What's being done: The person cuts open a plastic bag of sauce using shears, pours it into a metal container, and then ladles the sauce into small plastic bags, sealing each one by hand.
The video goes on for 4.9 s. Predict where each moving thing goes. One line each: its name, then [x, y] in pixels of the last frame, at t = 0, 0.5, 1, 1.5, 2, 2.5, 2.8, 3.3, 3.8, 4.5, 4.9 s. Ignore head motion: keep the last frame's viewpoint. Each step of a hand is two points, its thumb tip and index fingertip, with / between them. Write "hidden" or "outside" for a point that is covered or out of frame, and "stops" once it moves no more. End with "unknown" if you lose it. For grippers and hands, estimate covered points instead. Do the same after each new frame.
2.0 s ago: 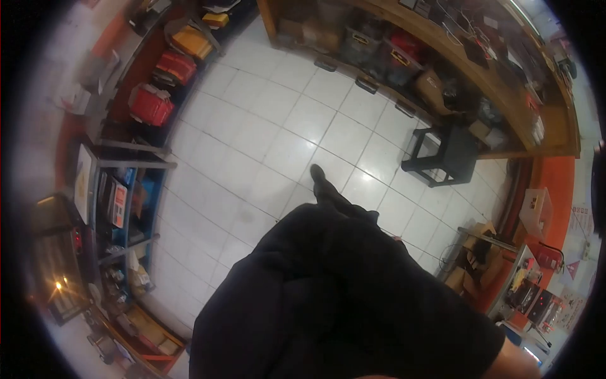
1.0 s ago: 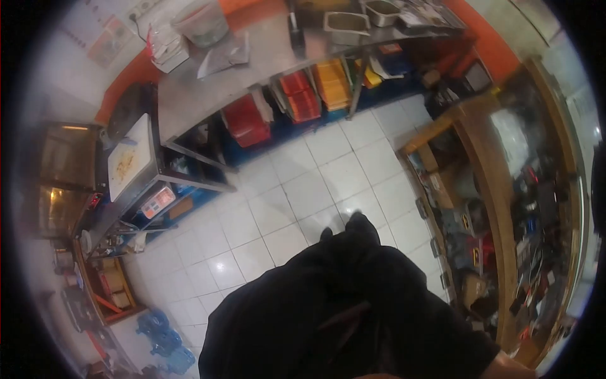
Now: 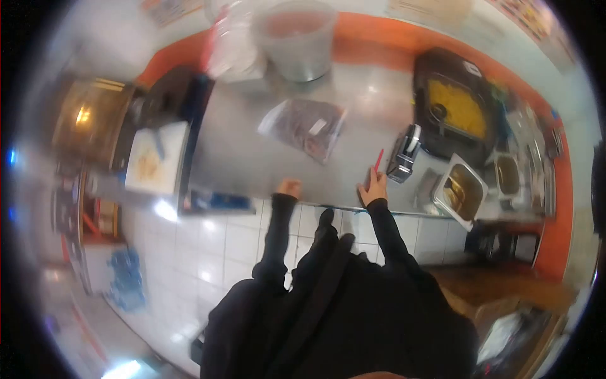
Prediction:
translucent outer plastic bag with label: [306, 127] [306, 127] [318, 126] [343, 136] [385, 234] [428, 350] outside [459, 344] [488, 322] [535, 216] [542, 206]
clear pouch of brown sauce: [311, 128] [311, 128] [317, 128] [341, 142] hidden hidden hidden hidden hidden hidden hidden
left hand: [299, 187]/[300, 184] [298, 113]/[284, 105] [299, 98]/[297, 87] [321, 107]/[324, 88] [375, 136]/[390, 117] [411, 322]/[419, 336] [410, 352]/[406, 369] [433, 334]/[435, 353] [489, 322]/[496, 326] [534, 224]/[538, 223] [539, 212]/[542, 209]
right hand: [360, 186]/[373, 166] [428, 212]/[424, 210] [446, 199]/[450, 197] [450, 216]/[449, 216] unknown

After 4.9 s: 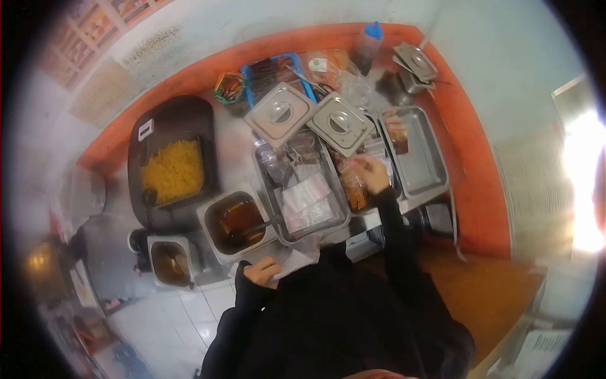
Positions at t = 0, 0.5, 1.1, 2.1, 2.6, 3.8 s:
translucent outer plastic bag with label: [294, 256] [348, 213] [343, 174] [329, 203] [341, 207] [330, 202]
black-handled shears: [308, 81] [307, 81] [338, 73] [436, 141] [430, 147] [372, 151]
left hand: [276, 275]/[279, 271] [334, 245]/[335, 234] [332, 186]/[334, 175] [338, 163]/[329, 154] [355, 173]/[337, 163] [327, 151]/[316, 148]
right hand: [351, 167]/[350, 160] [321, 92]/[322, 88] [339, 77]/[334, 58] [431, 131]/[425, 122] [426, 136]/[419, 126] [381, 155]/[362, 129]

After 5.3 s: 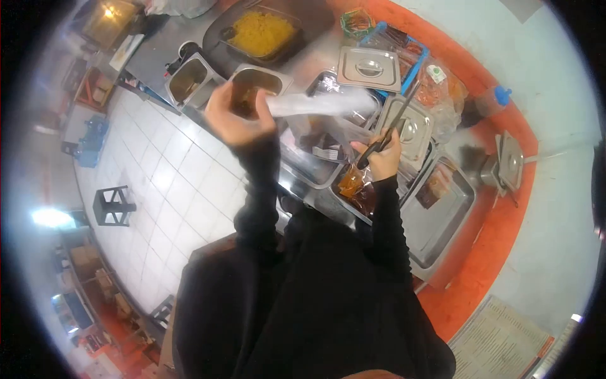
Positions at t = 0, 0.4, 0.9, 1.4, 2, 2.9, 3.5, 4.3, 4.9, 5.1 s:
translucent outer plastic bag with label: [317, 123] [335, 121] [356, 116] [345, 93] [368, 120] [431, 214] [399, 341] [349, 375] [335, 334] [338, 323]
clear pouch of brown sauce: [317, 135] [341, 140] hidden hidden hidden hidden [395, 339] [347, 371] [347, 347] [365, 318]
black-handled shears: [390, 131] [390, 135] [403, 144] [412, 152] [398, 146] hidden hidden [393, 163] stops
left hand: [269, 97]/[253, 91] [337, 143]/[339, 136] [347, 142]/[354, 132] [327, 133]/[334, 118] [341, 138]/[347, 128] [412, 192]/[421, 190] [390, 310]/[398, 321] [359, 378]/[360, 373] [384, 341]/[374, 344] [414, 304]/[404, 310]
right hand: [352, 146]/[377, 134] [354, 147]/[377, 134] [357, 161]/[365, 142] [397, 174]/[412, 154] [389, 162]/[390, 162] [435, 237]/[460, 220] [391, 366]/[401, 368] outside [314, 314]/[323, 319] [301, 320]/[304, 326]

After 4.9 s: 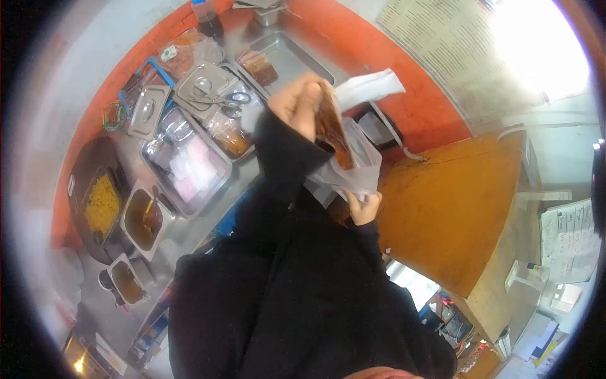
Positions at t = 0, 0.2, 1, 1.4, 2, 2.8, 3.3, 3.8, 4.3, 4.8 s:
translucent outer plastic bag with label: [352, 159] [331, 151] [352, 135] [321, 95] [384, 90] [389, 93] [398, 114] [425, 142] [440, 154] [432, 149]
clear pouch of brown sauce: [331, 128] [290, 106] [334, 101] [304, 57] [386, 87] [380, 70] [411, 106] [441, 150] [453, 163] [471, 153]
left hand: [315, 83]/[330, 98] [262, 56]/[282, 68] [333, 71]/[332, 81] [294, 18]/[298, 34] [406, 76]/[398, 83] [392, 45]/[389, 50] [406, 106]/[404, 92] [396, 131]/[397, 120] [408, 147]/[411, 143] [389, 167]/[393, 142]
right hand: [347, 190]/[354, 180] [352, 204]/[359, 201] [387, 171]/[378, 177] [351, 172]/[350, 183] [381, 95]/[406, 83] [364, 113]/[376, 109] [405, 109]/[405, 111] [461, 156]/[454, 154] [461, 159]/[453, 154] [500, 167]/[496, 154]

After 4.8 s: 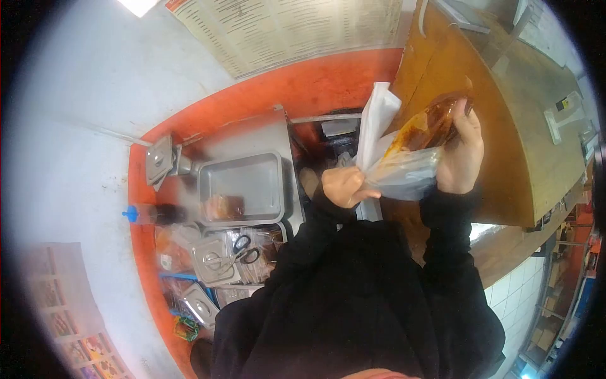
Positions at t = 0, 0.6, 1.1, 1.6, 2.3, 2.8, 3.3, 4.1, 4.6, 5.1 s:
translucent outer plastic bag with label: [393, 161] [362, 140] [340, 157] [359, 164] [403, 211] [375, 210] [381, 193] [364, 191] [355, 140] [358, 144]
clear pouch of brown sauce: [426, 131] [403, 120] [371, 147] [356, 178] [373, 203] [382, 217] [391, 208] [385, 178] [383, 140] [379, 144]
left hand: [379, 201]/[360, 177] [328, 155]/[330, 156] [321, 141]/[328, 140] [337, 145]/[337, 142] [391, 195]/[391, 197] [360, 188]/[359, 191] [365, 173]/[380, 180] [352, 185]/[353, 190] [345, 172]/[338, 173] [381, 168]/[377, 158]
right hand: [465, 107]/[448, 96] [446, 98]/[430, 88] [379, 147]/[379, 134] [407, 172]/[410, 167] [400, 226]/[404, 218] [388, 217]/[396, 223] [398, 182]/[400, 197] [395, 177]/[401, 187] [388, 140]/[393, 148] [384, 128]/[385, 135]

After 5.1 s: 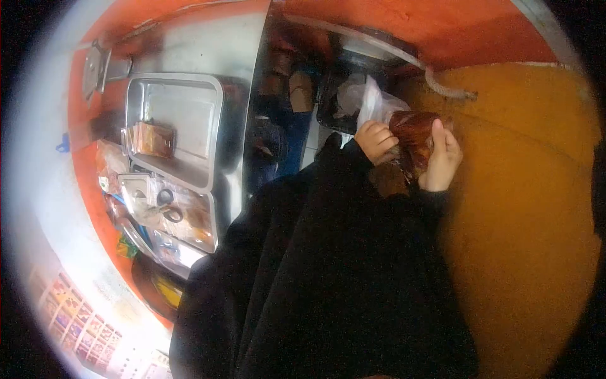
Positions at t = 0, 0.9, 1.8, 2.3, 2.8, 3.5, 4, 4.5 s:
translucent outer plastic bag with label: [379, 109] [338, 82] [339, 127] [320, 74] [329, 94] [342, 171] [353, 96] [345, 97]
clear pouch of brown sauce: [412, 142] [384, 123] [410, 146] [402, 128] [371, 171] [478, 66] [430, 119] [402, 148]
left hand: [394, 156]/[397, 142] [358, 131]/[349, 128] [364, 196]/[354, 181] [362, 140]/[342, 132] [292, 105]/[275, 109] [345, 188]/[334, 190] [354, 109]/[349, 100] [353, 111]/[349, 109]
right hand: [438, 123]/[431, 135] [416, 120]/[399, 110] [462, 105]/[426, 98] [464, 110]/[428, 93] [484, 179]/[444, 150] [496, 51]/[487, 43] [482, 85]/[462, 73] [433, 131]/[422, 135]

